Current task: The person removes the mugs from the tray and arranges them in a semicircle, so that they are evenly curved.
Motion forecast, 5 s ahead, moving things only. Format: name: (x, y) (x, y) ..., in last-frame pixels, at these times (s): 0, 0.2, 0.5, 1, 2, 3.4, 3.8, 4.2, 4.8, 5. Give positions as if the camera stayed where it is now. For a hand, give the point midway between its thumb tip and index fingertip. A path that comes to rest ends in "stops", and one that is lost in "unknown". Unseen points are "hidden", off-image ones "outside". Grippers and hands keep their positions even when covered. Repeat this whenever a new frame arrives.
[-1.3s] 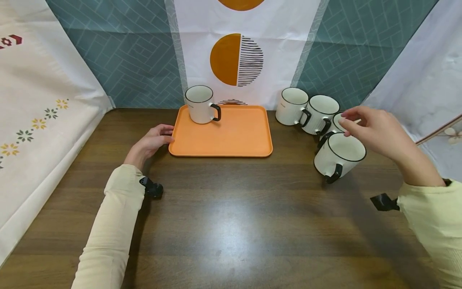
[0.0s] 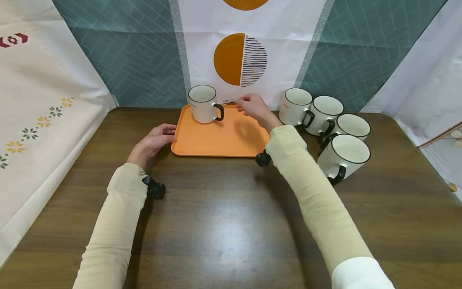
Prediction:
white mug with black rim and handle: (204, 104) (204, 104) (204, 104) (206, 105) (217, 115) (270, 130) (287, 150) (298, 164) (309, 168) (312, 168)
right hand: (233, 101) (221, 104) (214, 108) (213, 111) (226, 118) (287, 139) (307, 159) (316, 176) (326, 184) (329, 185)

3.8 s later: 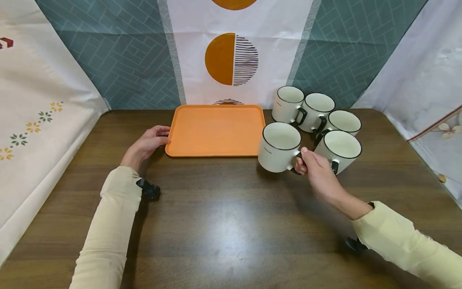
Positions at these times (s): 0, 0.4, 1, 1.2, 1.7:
white mug with black rim and handle: (279, 148) (291, 161) (302, 165) (305, 165) (309, 163)
right hand: (299, 157) (309, 173) (319, 181) (321, 182) (323, 180)

